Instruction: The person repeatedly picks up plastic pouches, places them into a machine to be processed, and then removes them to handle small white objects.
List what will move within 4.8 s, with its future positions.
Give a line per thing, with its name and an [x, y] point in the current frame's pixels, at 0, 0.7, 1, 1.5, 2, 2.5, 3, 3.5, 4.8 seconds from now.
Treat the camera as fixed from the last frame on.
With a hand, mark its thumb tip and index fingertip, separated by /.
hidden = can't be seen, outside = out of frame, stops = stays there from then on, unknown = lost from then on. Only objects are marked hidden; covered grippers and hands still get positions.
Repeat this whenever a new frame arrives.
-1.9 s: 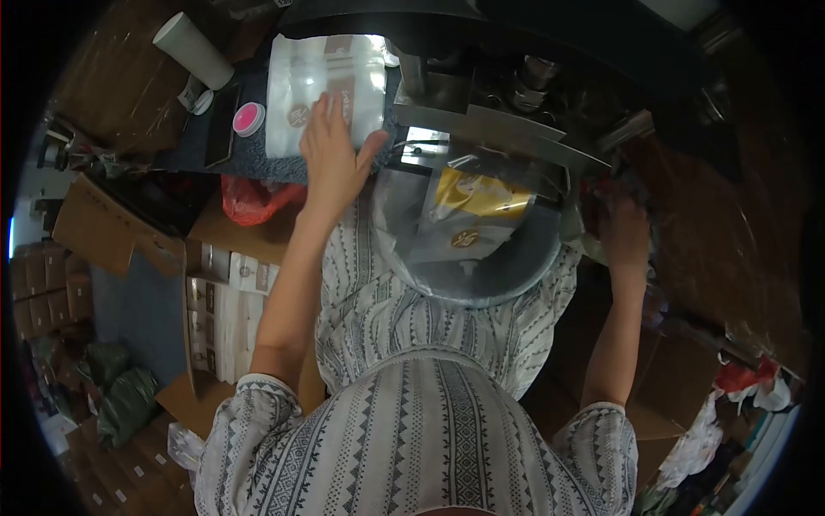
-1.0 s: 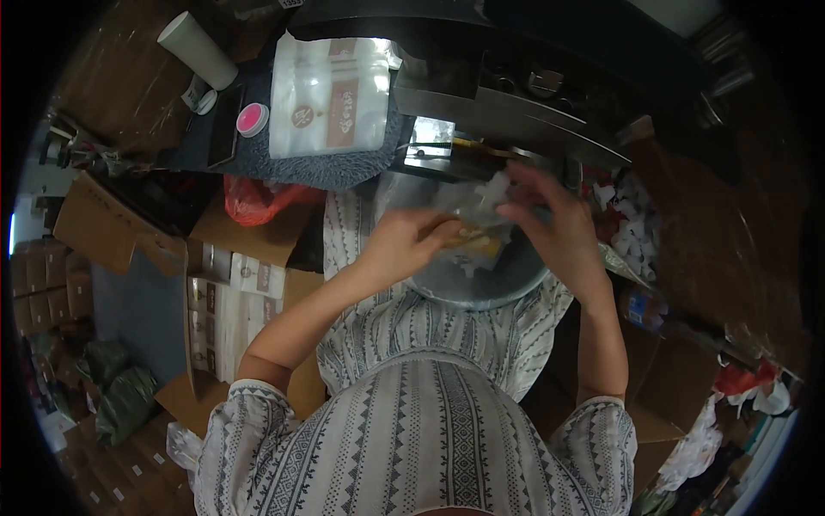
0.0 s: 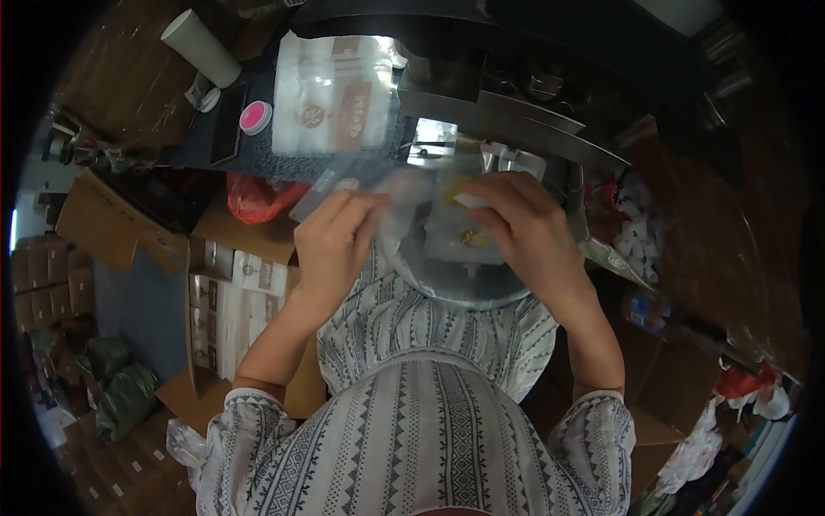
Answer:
clear printed pouch: [367, 196] [479, 221] [479, 221] hidden hidden hidden hidden hidden hidden
clear printed pouch: [333, 115] [333, 115] [337, 162] [444, 219] [480, 226] [480, 226] hidden hidden hidden
clear printed pouch: hidden hidden hidden [333, 112] [333, 112] [372, 194] [474, 240] [482, 211] hidden
clear printed pouch: hidden hidden hidden hidden hidden [331, 110] [331, 110] [336, 130] [482, 227]
white plastic spout: hidden hidden hidden hidden hidden [510, 199] [506, 165] hidden hidden
left hand: [375, 209]/[375, 200] [432, 146]/[426, 144] [355, 185]/[353, 161] [447, 241]/[446, 238] [395, 142]/[390, 130] [367, 207]/[368, 196] [474, 216]/[472, 225] [371, 166]/[363, 135] [385, 187]/[374, 143]
right hand: [476, 215]/[473, 186] [617, 210]/[622, 196] [601, 211]/[603, 197] [495, 217]/[491, 185] [617, 231]/[620, 220] [508, 213]/[516, 192] [541, 205]/[549, 174] [603, 216]/[610, 202] [607, 203]/[606, 187]

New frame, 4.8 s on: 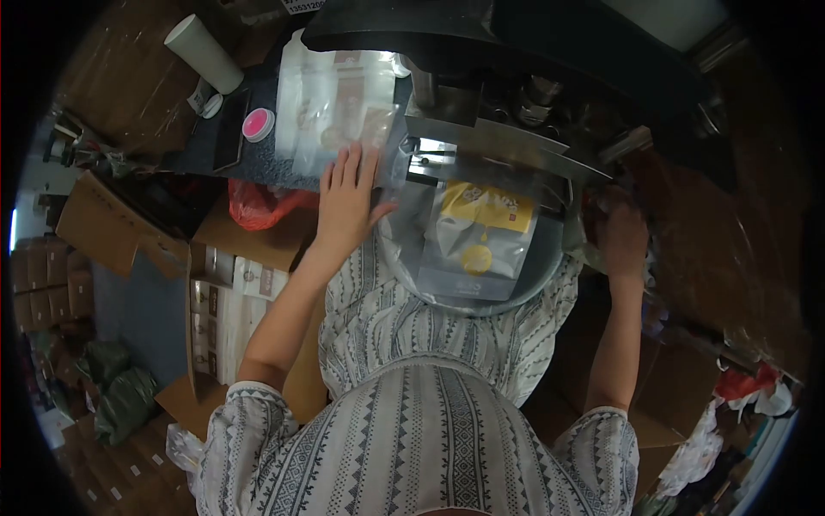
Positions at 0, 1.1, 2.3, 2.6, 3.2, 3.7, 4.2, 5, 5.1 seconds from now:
clear printed pouch: [346, 142] [481, 232] hidden hidden hidden hidden hidden hidden hidden
clear printed pouch: hidden [333, 115] [352, 192] [419, 214] [474, 229] [474, 229] hidden hidden hidden
clear printed pouch: hidden hidden [332, 126] [332, 126] [332, 126] [355, 197] [475, 245] [469, 235] [469, 235]
clear printed pouch: hidden hidden hidden hidden hidden [332, 128] [332, 128] [366, 206] [393, 217]
white plastic spout: hidden hidden [582, 209] [486, 224] hidden hidden hidden hidden hidden
white plastic spout: hidden hidden hidden hidden hidden [502, 203] [499, 166] hidden hidden
white plastic spout: hidden hidden hidden hidden hidden hidden hidden [474, 199] [459, 220]
left hand: [387, 195]/[376, 152] [476, 199]/[473, 213] [349, 211]/[352, 200] [414, 237]/[418, 230] [425, 155]/[415, 145] [357, 203]/[358, 192] [466, 211]/[465, 216] [367, 216]/[369, 206] [394, 235]/[396, 225]
right hand: [605, 210]/[604, 194] [543, 237]/[552, 192] [582, 223]/[582, 200] [486, 234]/[481, 210] [589, 225]/[591, 212] [501, 216]/[502, 193] [540, 216]/[548, 184] [476, 214]/[478, 185] [464, 233]/[461, 199]

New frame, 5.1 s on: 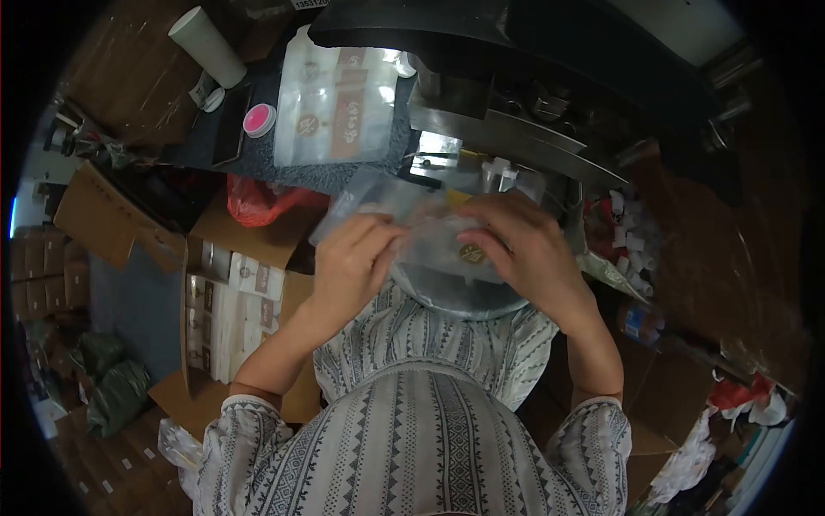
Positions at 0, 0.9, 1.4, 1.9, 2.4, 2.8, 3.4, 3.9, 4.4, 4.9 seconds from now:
clear printed pouch: [393, 219] [481, 233] hidden hidden hidden hidden hidden hidden hidden hidden
clear printed pouch: [334, 125] [334, 171] [457, 233] [481, 226] [481, 226] hidden hidden hidden hidden hidden
clear printed pouch: hidden hidden [333, 124] [322, 127] [348, 165] [414, 216] [484, 236] [480, 237] hidden hidden
clear printed pouch: hidden hidden hidden hidden hidden [334, 115] [334, 115] [338, 164] [443, 224] [472, 229]
white plastic spout: hidden [589, 216] [497, 200] [496, 187] [496, 174] hidden hidden hidden hidden hidden
white plastic spout: hidden hidden hidden hidden hidden hidden hidden [596, 220] [495, 212] [496, 198]
left hand: [393, 237]/[396, 226] [348, 197]/[352, 176] [455, 242]/[456, 233] [383, 149]/[349, 114] [344, 200]/[349, 183] [409, 238]/[412, 228] [479, 193]/[482, 204] [344, 188]/[344, 181] [451, 253]/[450, 247] [435, 175]/[444, 189]
right hand: [465, 237]/[463, 203] [594, 227]/[592, 212] [509, 213]/[514, 187] [596, 194]/[600, 174] [607, 229]/[614, 207] [500, 240]/[499, 218] [604, 197]/[613, 177] [589, 232]/[595, 212] [497, 230]/[496, 197] [613, 232]/[627, 207]

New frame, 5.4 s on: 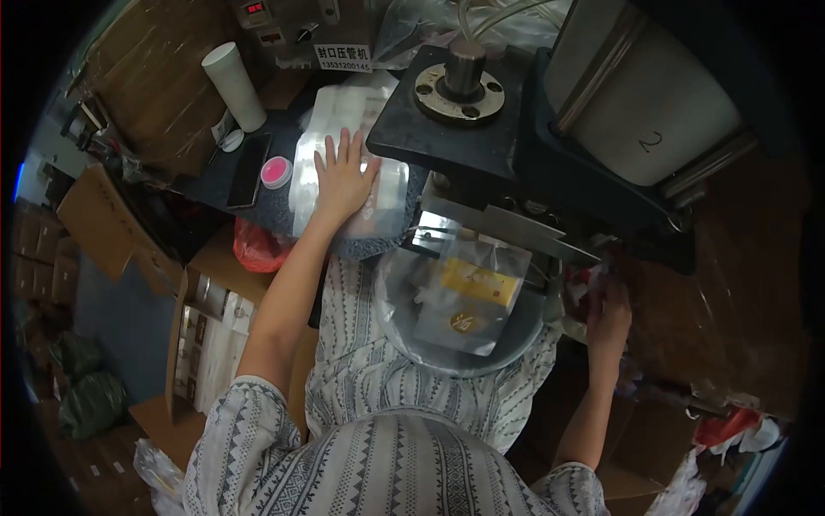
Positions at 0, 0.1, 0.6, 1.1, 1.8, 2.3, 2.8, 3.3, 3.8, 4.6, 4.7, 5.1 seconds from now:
clear printed pouch: [351, 196] [351, 198] [350, 247] [443, 303] [441, 298] [441, 298] [441, 298] [464, 310] [443, 307] hidden hidden hidden
clear printed pouch: hidden hidden hidden [344, 206] [344, 206] [344, 206] [344, 206] [344, 206] [352, 215] [466, 309] [476, 300] [470, 296]
white plastic spout: hidden hidden [527, 294] [485, 277] hidden hidden hidden hidden hidden hidden hidden hidden
white plastic spout: hidden hidden hidden hidden hidden hidden hidden hidden [590, 278] [493, 243] [492, 245] [489, 252]
left hand: [373, 165]/[362, 138] [364, 166]/[353, 143] [355, 268]/[359, 258] [444, 313]/[442, 309] [373, 181]/[382, 188] [456, 94]/[466, 94] [446, 64]/[441, 65] [456, 330]/[449, 326] [374, 250]/[368, 226] [464, 293]/[462, 292] [474, 264]/[476, 272] [358, 151]/[343, 135]
right hand: [597, 289]/[603, 276] [595, 286]/[599, 273] [530, 307]/[534, 288] [497, 297]/[500, 265] [581, 282]/[582, 275] [586, 282]/[587, 275] [587, 280]/[589, 272] [579, 279]/[582, 276] [584, 286]/[590, 274] [525, 287]/[533, 257] [540, 301]/[547, 273] [615, 335]/[621, 334]

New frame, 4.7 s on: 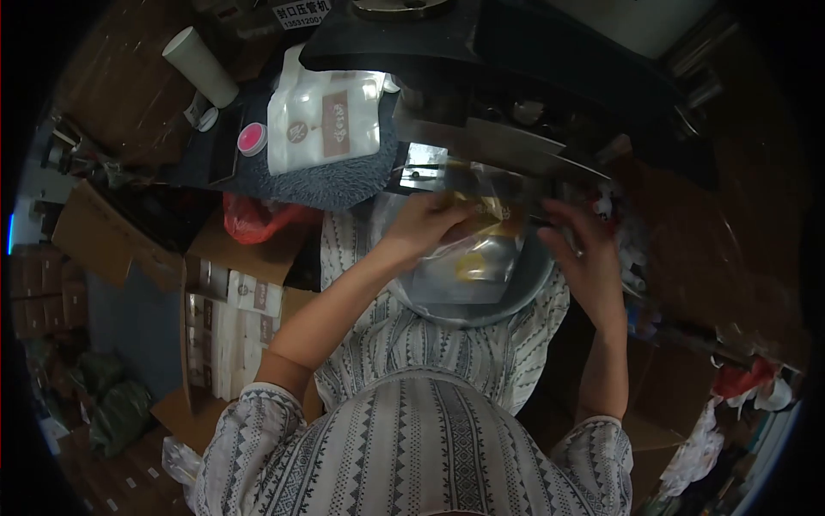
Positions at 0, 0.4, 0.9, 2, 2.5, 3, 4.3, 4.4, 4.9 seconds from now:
clear printed pouch: [324, 130] [327, 126] [334, 146] [410, 226] [478, 243] [473, 236] hidden hidden hidden
clear printed pouch: hidden hidden hidden [333, 149] [333, 149] [332, 175] [472, 246] [472, 246] hidden
clear printed pouch: hidden hidden hidden hidden hidden hidden [338, 166] [332, 188] [429, 234]
white plastic spout: [488, 179] [485, 187] [482, 196] hidden hidden hidden hidden hidden hidden
white plastic spout: hidden hidden hidden hidden hidden hidden hidden [591, 222] [480, 236]
left hand: [469, 199]/[473, 208] [331, 100]/[314, 87] [367, 187]/[351, 153] [414, 259]/[415, 251] [463, 209]/[464, 216] [353, 208]/[349, 182] [367, 199]/[360, 169] [344, 218]/[343, 193] [424, 263]/[429, 253]
right hand: [545, 233]/[550, 201] [632, 272]/[638, 271] [596, 220]/[609, 211] [494, 247]/[492, 224] [547, 224]/[548, 198] [595, 215]/[601, 210] [581, 211]/[587, 197] [581, 231]/[587, 214] [480, 255]/[475, 218]

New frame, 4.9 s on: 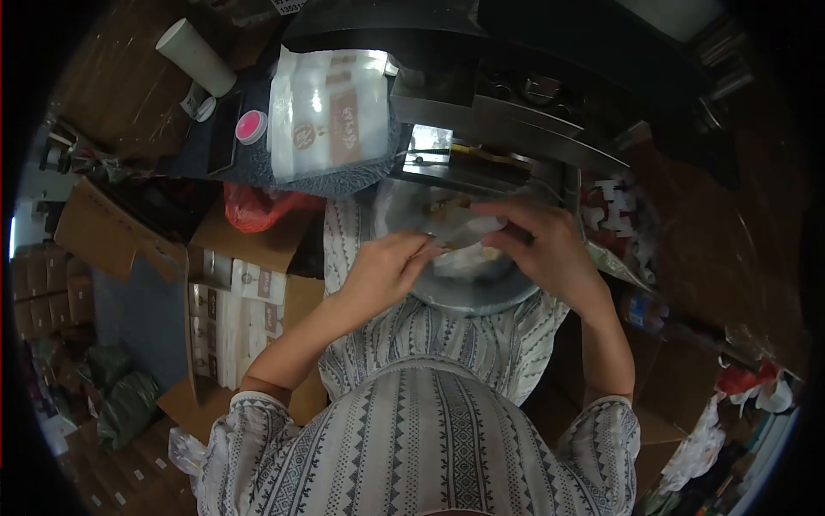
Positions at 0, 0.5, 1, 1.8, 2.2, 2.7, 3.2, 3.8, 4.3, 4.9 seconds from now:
clear printed pouch: [432, 222] [475, 232] [475, 232] hidden hidden hidden hidden hidden hidden hidden
clear printed pouch: [329, 133] [329, 133] [352, 202] [478, 232] [478, 232] hidden hidden hidden hidden hidden
clear printed pouch: hidden hidden [326, 130] [326, 130] [330, 185] [419, 220] [478, 238] [466, 234] hidden hidden
clear printed pouch: hidden hidden hidden hidden [328, 130] [328, 130] [328, 130] [351, 213] [474, 234] [470, 236]
clear printed pouch: hidden hidden hidden hidden hidden hidden hidden [326, 130] [326, 130] [353, 202]
white plastic spout: hidden hidden hidden hidden [588, 211] [481, 217] hidden hidden hidden hidden
left hand: [427, 252]/[432, 242] [407, 151]/[381, 133] [351, 212]/[353, 200] [441, 171]/[435, 173] [331, 211]/[334, 194] [428, 253]/[430, 242] [468, 193]/[464, 197] [356, 223]/[362, 210] [477, 187]/[478, 198] [348, 209]/[350, 200]
right hand: [485, 245]/[479, 206] [593, 219]/[594, 205] [479, 221]/[484, 188] [604, 212]/[610, 199] [589, 224]/[586, 208] [486, 234]/[489, 211] [603, 198]/[605, 179] [472, 213]/[466, 188] [580, 226]/[589, 202] [507, 218]/[512, 196]

